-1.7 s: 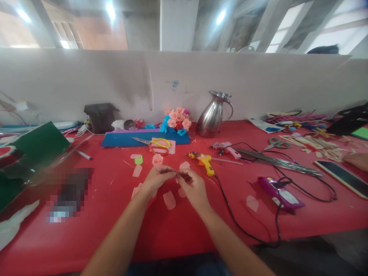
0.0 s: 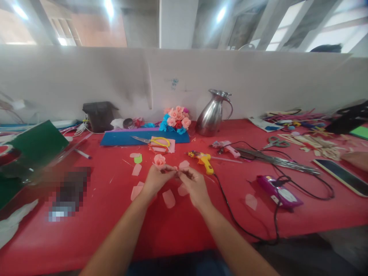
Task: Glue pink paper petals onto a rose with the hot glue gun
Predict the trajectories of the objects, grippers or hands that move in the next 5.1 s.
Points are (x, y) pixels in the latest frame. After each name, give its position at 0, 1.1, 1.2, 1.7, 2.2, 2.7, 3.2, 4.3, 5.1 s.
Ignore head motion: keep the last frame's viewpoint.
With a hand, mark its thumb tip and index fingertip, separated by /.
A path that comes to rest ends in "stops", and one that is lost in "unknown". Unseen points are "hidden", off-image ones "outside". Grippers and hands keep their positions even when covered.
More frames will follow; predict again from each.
pink paper rose: (159, 161) (163, 166) (165, 166) (160, 165) (161, 165) (161, 165) (160, 165) (144, 156) (154, 157)
pink paper petal: (176, 170) (179, 172) (179, 172) (177, 172) (177, 173) (177, 173) (178, 173) (162, 169) (165, 173)
left hand: (177, 172)/(177, 171) (176, 174)/(178, 172) (176, 174)/(178, 173) (174, 173)/(176, 172) (174, 174)/(176, 174) (173, 173)/(176, 174) (174, 173)/(175, 173) (160, 164)/(159, 165) (166, 169)/(164, 169)
right hand: (178, 173)/(178, 173) (179, 173)/(178, 173) (179, 173)/(178, 173) (178, 174)/(176, 174) (178, 174)/(176, 174) (178, 174)/(176, 175) (178, 174)/(178, 174) (174, 203)/(168, 205) (204, 164)/(204, 160)

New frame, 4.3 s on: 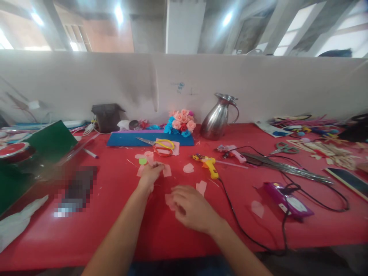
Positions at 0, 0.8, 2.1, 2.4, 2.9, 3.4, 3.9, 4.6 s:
pink paper rose: (149, 158) (159, 159) (157, 158) (159, 158) stops
yellow hot glue gun: (209, 164) (213, 158) (187, 176) (188, 176) (190, 175) (187, 178) (189, 176) (191, 174)
left hand: (165, 166)/(163, 167) (170, 171)/(169, 171) (168, 172)/(167, 174) (166, 176)/(168, 177) stops
right hand: (178, 206)/(172, 207) (208, 168)/(208, 164) (184, 179)/(186, 184) (184, 180)/(187, 184) (185, 178)/(187, 181) (184, 182)/(186, 181) (184, 181)/(187, 180) (187, 180)/(191, 180)

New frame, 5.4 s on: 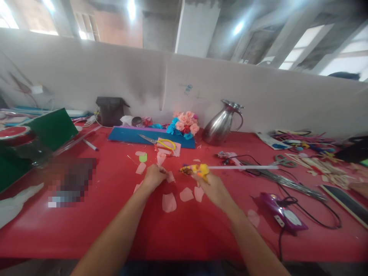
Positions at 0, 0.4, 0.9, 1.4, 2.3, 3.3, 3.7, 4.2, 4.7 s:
pink paper rose: (161, 159) (162, 159) (165, 164) (169, 151) (170, 156) (171, 159) stops
yellow hot glue gun: (201, 171) (211, 164) (213, 169) stops
pink paper petal: (170, 177) (177, 170) (179, 170) (190, 159) (187, 159) (184, 158) (182, 159) stops
left hand: (167, 176)/(167, 177) (172, 167)/(174, 168) (175, 169)/(173, 168) (173, 162)/(175, 165) (176, 167)/(173, 169) (178, 167)/(177, 166) (178, 167)/(180, 164) (177, 167)/(180, 163) (177, 166)/(180, 160)
right hand: (194, 173)/(198, 183) (210, 162)/(212, 171) (180, 166)/(175, 170) (196, 156)/(192, 156) (195, 156)/(190, 155) (191, 157)/(185, 155) (187, 158)/(182, 157) stops

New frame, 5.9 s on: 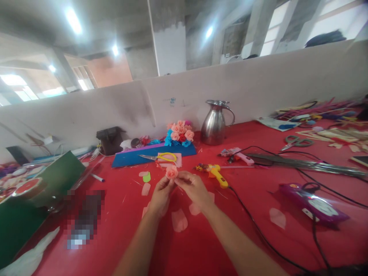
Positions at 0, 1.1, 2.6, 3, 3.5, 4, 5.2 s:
pink paper rose: (171, 172) (176, 169) (173, 175) (175, 176) (175, 178) stops
right hand: (175, 179)/(171, 176) (176, 177)/(174, 175) (176, 182)/(172, 178) (175, 182)/(173, 184) stops

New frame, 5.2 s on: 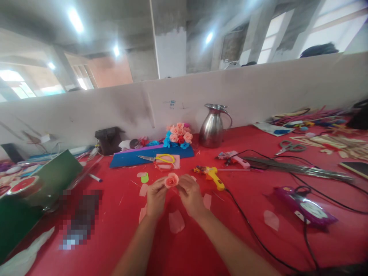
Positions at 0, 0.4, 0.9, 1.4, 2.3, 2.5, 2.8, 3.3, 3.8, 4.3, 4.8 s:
pink paper rose: (171, 181) (171, 181) (173, 184) (170, 180) (158, 179) (152, 175) (152, 172) (148, 168) (157, 173) (154, 169) (158, 170)
left hand: (171, 184)/(173, 180) (172, 184)/(174, 181) (171, 185)/(172, 181) (170, 182)/(171, 178) (168, 182)/(166, 179) (157, 176)/(156, 174) (155, 174)/(154, 170) (154, 173)/(153, 174) (160, 176)/(159, 173) (159, 176)/(156, 176) (162, 177)/(160, 177)
right hand: (175, 183)/(170, 187) (175, 183)/(170, 185) (175, 184)/(170, 185) (174, 182)/(170, 183) (172, 184)/(167, 184) (174, 182)/(171, 184) (179, 177)/(176, 179) (182, 181)/(176, 174) (183, 179)/(177, 171) (182, 204)/(176, 203) (179, 214)/(175, 220)

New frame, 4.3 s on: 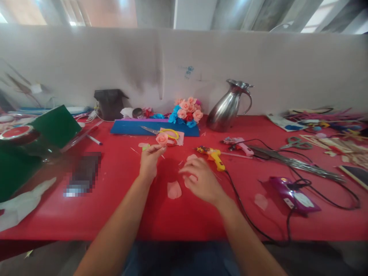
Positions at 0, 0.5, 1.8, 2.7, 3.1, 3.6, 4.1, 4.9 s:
pink paper rose: (162, 140) (165, 143) (163, 146) (167, 149) (169, 151) (170, 151) stops
yellow hot glue gun: (214, 156) (214, 156) (214, 156) (217, 160) (205, 165) (197, 171) (196, 171) (199, 169)
pink paper petal: (174, 190) (174, 190) (180, 163) (176, 169) stops
left hand: (166, 149)/(163, 148) (169, 150)/(166, 149) (180, 158)/(178, 159) (172, 165)/(174, 165) (173, 165)/(173, 166) (171, 165)/(173, 166) (169, 169)/(173, 168) (171, 168)/(173, 169)
right hand: (186, 177)/(179, 175) (181, 185)/(176, 189) (200, 157)/(198, 151) (212, 165)/(211, 164) (201, 173)/(199, 165) (194, 178)/(193, 168) (194, 178)/(192, 170) (196, 175)/(197, 169)

